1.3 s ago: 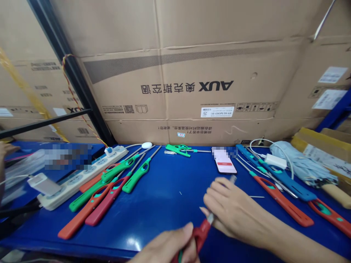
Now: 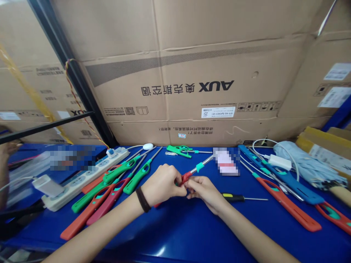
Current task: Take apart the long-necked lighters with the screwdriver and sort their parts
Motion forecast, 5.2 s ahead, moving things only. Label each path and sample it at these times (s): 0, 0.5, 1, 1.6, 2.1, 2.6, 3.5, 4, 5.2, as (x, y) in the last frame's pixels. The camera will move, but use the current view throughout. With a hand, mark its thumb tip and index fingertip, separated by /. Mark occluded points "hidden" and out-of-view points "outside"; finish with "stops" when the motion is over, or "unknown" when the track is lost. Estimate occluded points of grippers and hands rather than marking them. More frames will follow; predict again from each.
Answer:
red long-necked lighter: (185, 178) (193, 173) (191, 177) (186, 168) (183, 166) (183, 166) (180, 171) (177, 172) (177, 172)
red lighter casing half: hidden hidden (177, 195) (179, 185) (179, 179) (180, 180) (178, 187) stops
left hand: (181, 188)/(179, 193) (189, 184)/(187, 182) (184, 182)/(188, 182) (185, 160)/(186, 166) (176, 168)/(175, 166) (172, 171)/(173, 171) (172, 174)/(173, 173) (169, 176)/(167, 174) (172, 177)/(174, 171)
right hand: (182, 183)/(184, 188) (186, 174)/(188, 183) (189, 178)/(190, 183) (192, 173)/(195, 178) (191, 176)/(195, 177) (193, 187)/(190, 183) (187, 174)/(186, 172) (180, 174)/(182, 172) (179, 169)/(182, 169)

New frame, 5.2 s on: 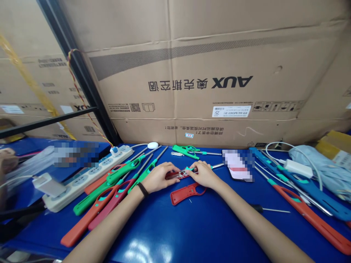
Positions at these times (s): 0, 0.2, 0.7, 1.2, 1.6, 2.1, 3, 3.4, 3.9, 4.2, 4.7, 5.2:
red long-necked lighter: (184, 174) (185, 173) (189, 171) (184, 172) (185, 172) (190, 171) stops
red lighter casing half: (187, 192) (187, 192) (187, 192) (187, 192) (187, 192) (187, 192) (187, 192) (187, 189) (186, 188) (186, 182) (189, 184) (184, 168)
small teal lighter trigger: (188, 169) (191, 164) (204, 158) (192, 165) (197, 160) (208, 155) (206, 176) (211, 177) (210, 183) (209, 183) (211, 182) (211, 173)
left hand: (180, 180)/(181, 173) (179, 178)/(182, 170) (182, 177)/(185, 170) (183, 177)/(185, 169) (183, 178)/(184, 169) (182, 178)/(185, 169) (184, 182)/(185, 175) (192, 202)/(192, 201) (169, 168)/(168, 169) (173, 167)/(171, 169) (189, 192)/(195, 176) (183, 175)/(182, 164)
right hand: (186, 170)/(189, 171) (189, 164)/(189, 166) (199, 158)/(201, 162) (186, 167)/(190, 170) (186, 166)/(194, 165) (202, 149)/(202, 160) (197, 174)/(207, 185) (200, 179)/(206, 184) (200, 192)/(198, 178) (200, 191)/(199, 184) (199, 180)/(204, 190) (207, 173)/(205, 173)

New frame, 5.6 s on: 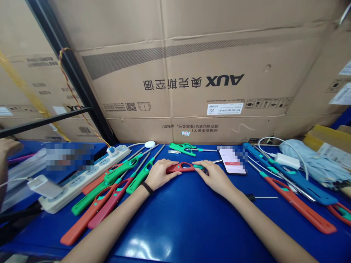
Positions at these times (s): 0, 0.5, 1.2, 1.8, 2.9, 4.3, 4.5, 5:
red long-necked lighter: (187, 167) (185, 166) (189, 157) (192, 155) stops
red lighter casing half: (182, 167) (180, 166) (185, 156) (188, 154) (184, 152) stops
black and yellow screwdriver: (252, 197) (252, 197) (252, 197) (218, 188) (225, 168) (225, 174) (230, 170) (218, 170)
green long-necked lighter: (147, 167) (147, 167) (147, 167) (147, 167) (184, 208) (238, 212) (239, 211) (235, 208)
left hand: (181, 174)/(179, 163) (182, 173)/(178, 162) (180, 161)/(182, 153) (181, 156)/(184, 151) (181, 231)/(193, 232) (209, 219)/(203, 198) stops
right hand: (196, 168)/(192, 164) (187, 158)/(186, 156) (255, 186)/(251, 179) (213, 191)/(208, 185) (216, 170)/(214, 165) (221, 178)/(213, 169) (226, 174)/(217, 165) (216, 168)/(205, 165)

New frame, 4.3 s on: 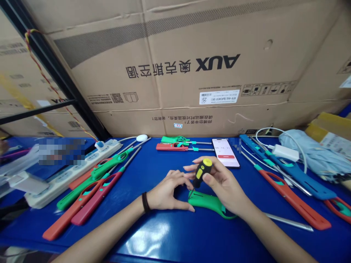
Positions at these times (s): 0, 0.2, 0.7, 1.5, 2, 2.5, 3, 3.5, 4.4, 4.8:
black and yellow screwdriver: (201, 172) (205, 169) (196, 167) (191, 171) (195, 174) (200, 174) (197, 171) (194, 168) (196, 170) (197, 173)
right hand: (204, 175)/(197, 164) (209, 170)/(201, 160) (200, 163)/(190, 160) (201, 154)/(190, 171) (204, 152)/(191, 176) (218, 151)/(198, 176) (213, 156)/(197, 166) (205, 153)/(193, 164) (214, 153)/(194, 167) (216, 153)/(196, 169)

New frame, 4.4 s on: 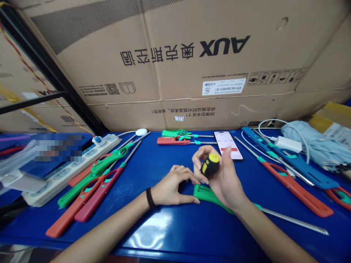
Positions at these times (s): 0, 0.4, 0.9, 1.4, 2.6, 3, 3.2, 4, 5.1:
black and yellow screwdriver: (210, 167) (212, 169) (206, 165) (209, 165) (215, 168) (216, 168) (217, 168) (219, 168) (211, 163)
right hand: (223, 146)/(201, 162) (227, 147)/(204, 163) (217, 153)/(202, 161) (218, 143)/(201, 168) (229, 161)/(205, 173) (231, 142)/(205, 170) (243, 149)/(208, 162) (236, 142)/(209, 171) (234, 147)/(206, 165)

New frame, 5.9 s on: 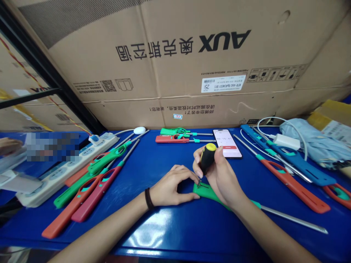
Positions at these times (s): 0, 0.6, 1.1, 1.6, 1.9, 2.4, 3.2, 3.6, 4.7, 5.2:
black and yellow screwdriver: (207, 159) (208, 159) (210, 157) (222, 148) (256, 176) (243, 204) (230, 198) (244, 187) hidden hidden
green long-necked lighter: (229, 199) (229, 199) (229, 199) (230, 201) (233, 200) (225, 198) (218, 192) (217, 189) (173, 250) (172, 245)
left hand: (199, 200)/(198, 185) (200, 199)/(198, 185) (200, 197)/(199, 186) (199, 190)/(201, 189) (199, 190)/(202, 188) (198, 190)/(200, 191) (189, 176)/(188, 177) (195, 184)/(195, 178) (205, 256)/(201, 256) unknown
right hand: (220, 145)/(201, 158) (221, 144)/(198, 152) (218, 147)/(202, 152) (237, 134)/(219, 139) (227, 175)/(233, 172) (225, 203)/(221, 191) (217, 197)/(211, 184) (229, 181)/(225, 177) outside unknown

